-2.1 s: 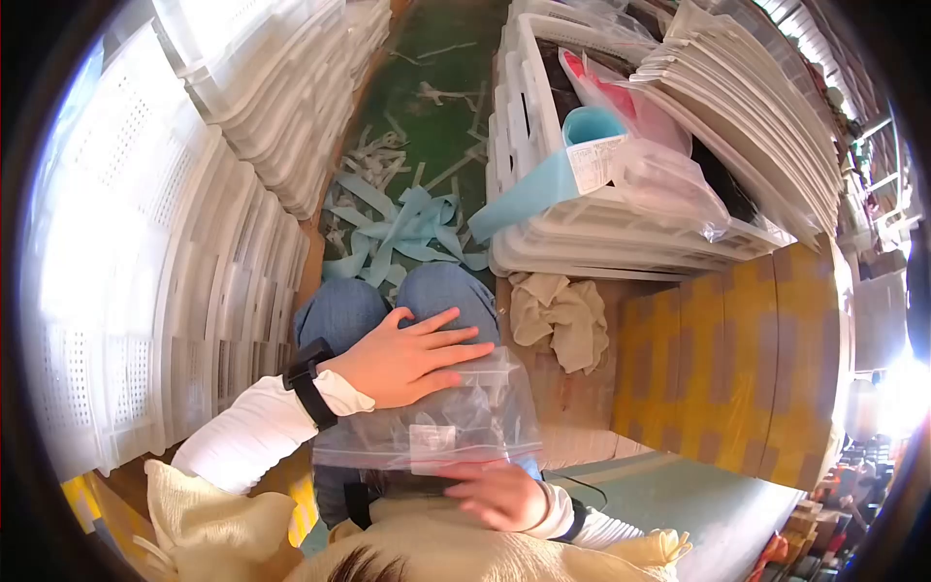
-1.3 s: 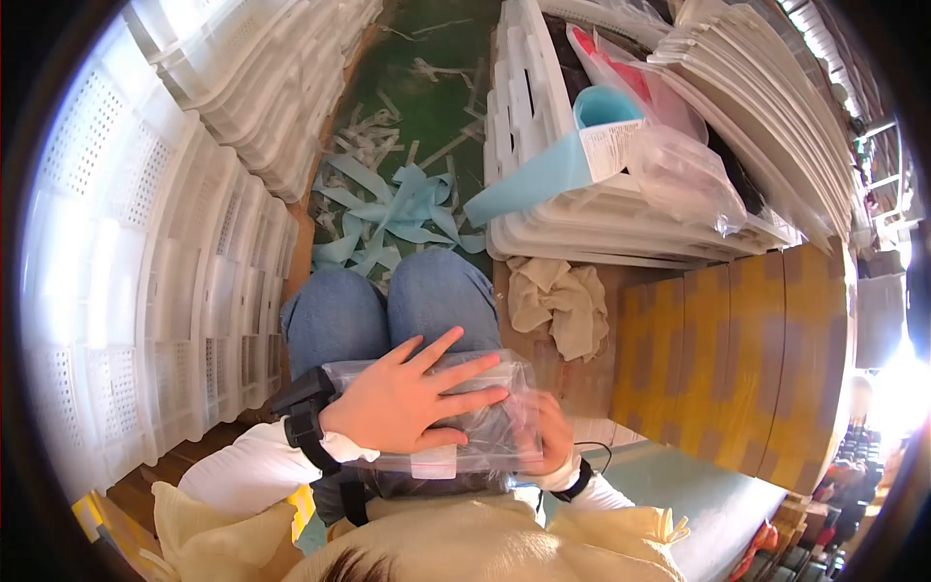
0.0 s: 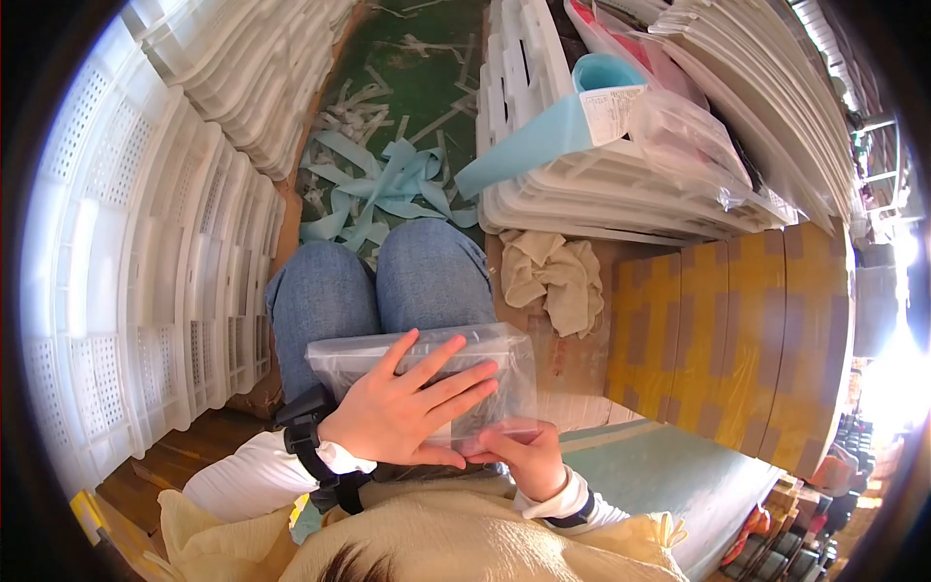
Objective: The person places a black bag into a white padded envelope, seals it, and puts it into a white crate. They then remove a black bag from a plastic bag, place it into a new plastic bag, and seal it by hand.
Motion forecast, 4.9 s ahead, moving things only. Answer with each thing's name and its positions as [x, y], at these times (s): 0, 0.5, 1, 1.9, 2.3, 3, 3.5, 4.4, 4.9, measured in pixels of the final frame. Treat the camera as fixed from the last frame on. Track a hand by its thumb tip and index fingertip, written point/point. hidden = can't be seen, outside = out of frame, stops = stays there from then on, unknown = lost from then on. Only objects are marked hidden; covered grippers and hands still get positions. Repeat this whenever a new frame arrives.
clear zip bag with black contents: [432, 393] [431, 393] [430, 399] [444, 412] [443, 387] [403, 446] [354, 515] [352, 540] [389, 446]
white padded envelope: hidden hidden hidden hidden [760, 110] [566, 21] [325, 53] [276, 211] [319, 178]
left hand: [468, 464]/[487, 384] [466, 471]/[479, 379] [460, 480]/[474, 377] [463, 472]/[503, 442] [463, 474]/[508, 448] [257, 187]/[269, 101] [409, 313]/[244, 84] [194, 261]/[184, 223] [262, 216]/[259, 196]
right hand: [485, 436]/[477, 435] [461, 440]/[451, 442] [439, 445]/[431, 437] [651, 355]/[644, 363] [767, 151]/[777, 147] [604, 315]/[634, 203] [440, 227]/[413, 182] [424, 476]/[448, 379] [473, 375]/[452, 353]

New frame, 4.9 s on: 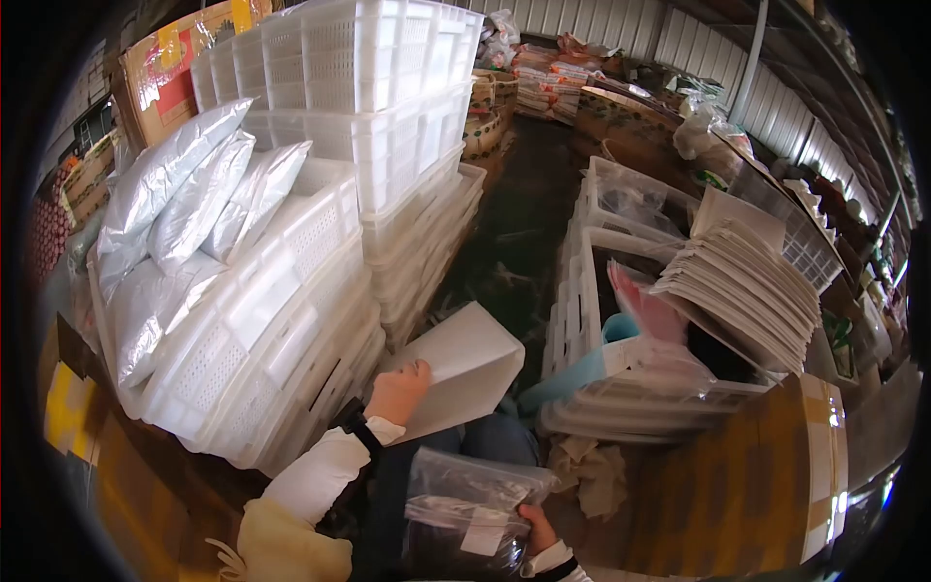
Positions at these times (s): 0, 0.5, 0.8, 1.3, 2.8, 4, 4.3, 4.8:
clear zip bag with black contents: [468, 515] [497, 496] [488, 462] [485, 462] [488, 475] [470, 530] [494, 534] [502, 486]
white padded envelope: [454, 371] [451, 393] [435, 400] [428, 409] [453, 387] [461, 385] [456, 349] [470, 355]
left hand: [413, 379]/[415, 368] [429, 443]/[431, 427] [402, 456]/[397, 450] [395, 436]/[399, 424] [425, 467]/[401, 430] [437, 463]/[422, 432] [432, 456]/[413, 418] [429, 439]/[427, 398]
right hand: [519, 507]/[505, 497] [556, 493]/[536, 482] [546, 473]/[523, 462] [515, 488]/[499, 478] [504, 458]/[510, 426] [512, 454]/[519, 429] [519, 451]/[534, 421] [506, 443]/[514, 412]

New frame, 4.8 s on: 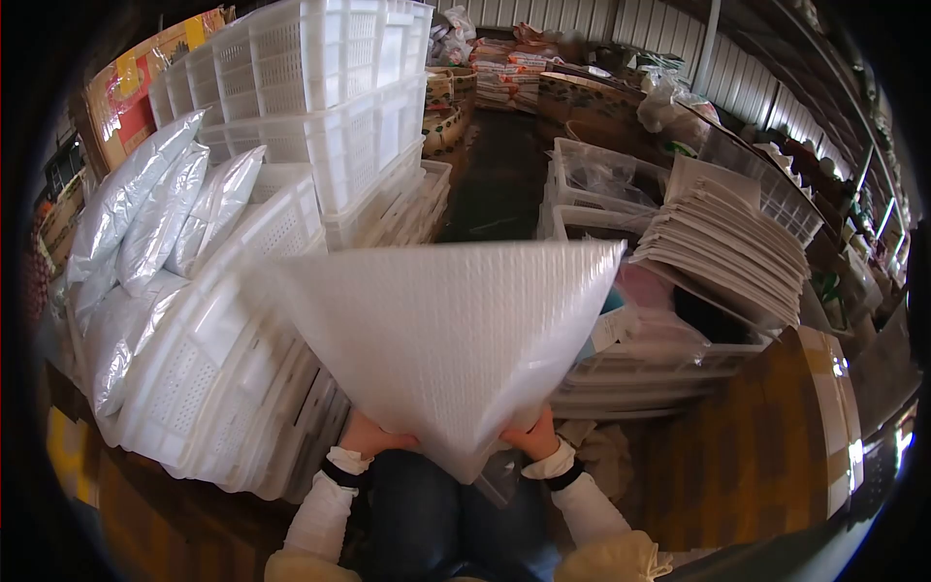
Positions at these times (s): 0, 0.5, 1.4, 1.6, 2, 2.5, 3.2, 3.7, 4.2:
clear zip bag with black contents: [498, 480] [483, 497] hidden hidden hidden hidden hidden hidden hidden
white padded envelope: [448, 346] [443, 385] [472, 469] [494, 480] [508, 475] [506, 461] [411, 488] [402, 477] [405, 472]
left hand: [417, 439]/[409, 397] [420, 451]/[408, 419] [436, 512]/[441, 506] [502, 557]/[514, 540] [498, 527]/[497, 501] [493, 431]/[503, 402] [338, 437]/[339, 429] [314, 423]/[326, 421] [321, 421]/[331, 419]
right hand: [498, 435]/[503, 402] [503, 433]/[500, 418] [581, 441]/[552, 451] [607, 474]/[572, 462] [555, 489]/[560, 461] [558, 440]/[555, 430] [347, 415]/[343, 407] [317, 417]/[322, 407] [324, 389]/[329, 385]

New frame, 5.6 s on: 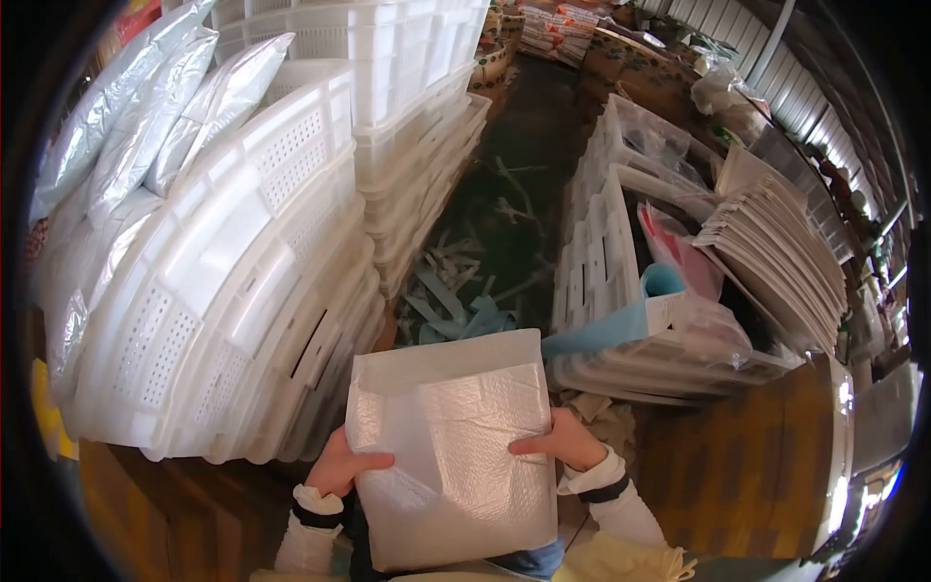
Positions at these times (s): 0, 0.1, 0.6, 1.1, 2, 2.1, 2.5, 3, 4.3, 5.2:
white padded envelope: [452, 454] [454, 460] [455, 497] [460, 512] [446, 532] [445, 532] [450, 549] [445, 531] hidden outside
left hand: [392, 457]/[387, 421] [387, 455]/[381, 422] [384, 469]/[372, 424] [351, 430]/[331, 405] [348, 564]/[349, 564] [350, 559]/[354, 559] [424, 552]/[423, 518] [403, 549]/[359, 500] unknown
right hand: [514, 448]/[511, 414] [515, 445]/[509, 422] [534, 470]/[528, 453] [579, 463]/[582, 441] [570, 536]/[555, 542] [562, 536]/[548, 540] [489, 552]/[491, 521] [492, 539]/[550, 480] unknown

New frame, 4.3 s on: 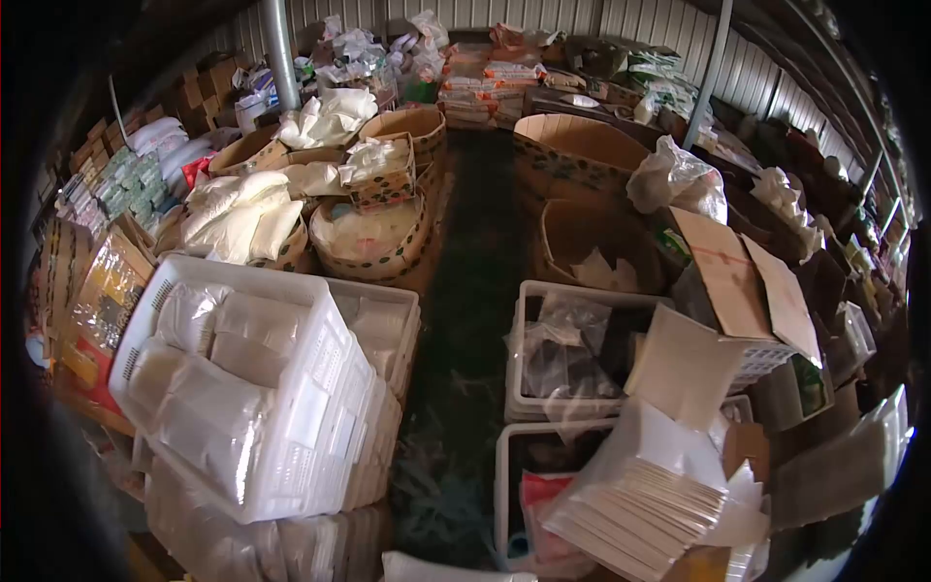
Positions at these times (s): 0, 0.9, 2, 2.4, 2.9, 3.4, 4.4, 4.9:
white padded envelope: hidden [452, 279] [345, 300] [331, 307] stops

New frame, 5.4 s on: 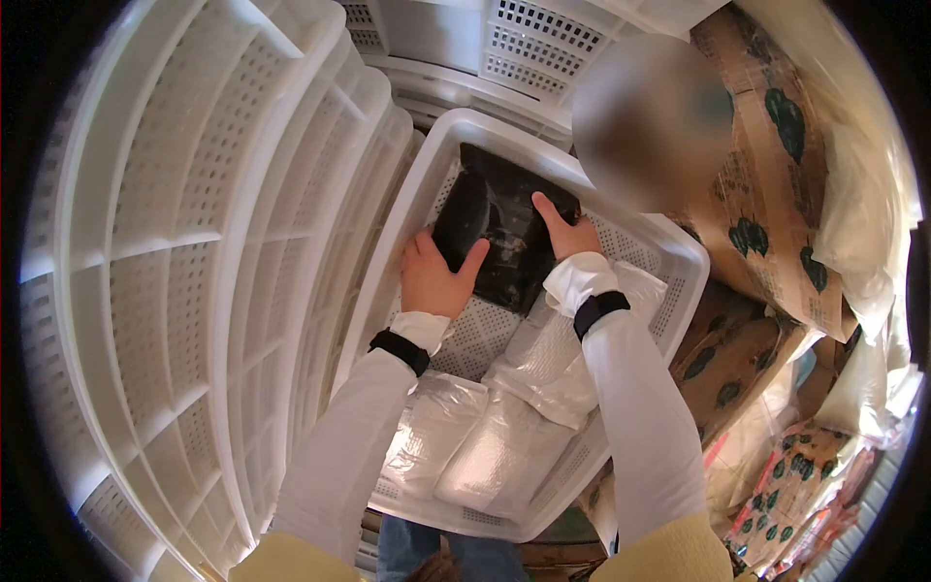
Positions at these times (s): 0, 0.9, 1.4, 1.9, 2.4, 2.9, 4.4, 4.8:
black plastic package: [499, 230] [494, 230] [492, 247] [483, 325] outside hidden hidden hidden
left hand: [484, 248]/[429, 229] [496, 285]/[426, 258] [489, 269]/[419, 249] [454, 281]/[426, 284] outside unknown
right hand: [535, 198]/[570, 220] [552, 186]/[572, 206] [546, 209]/[564, 235] [478, 340]/[537, 294] outside unknown

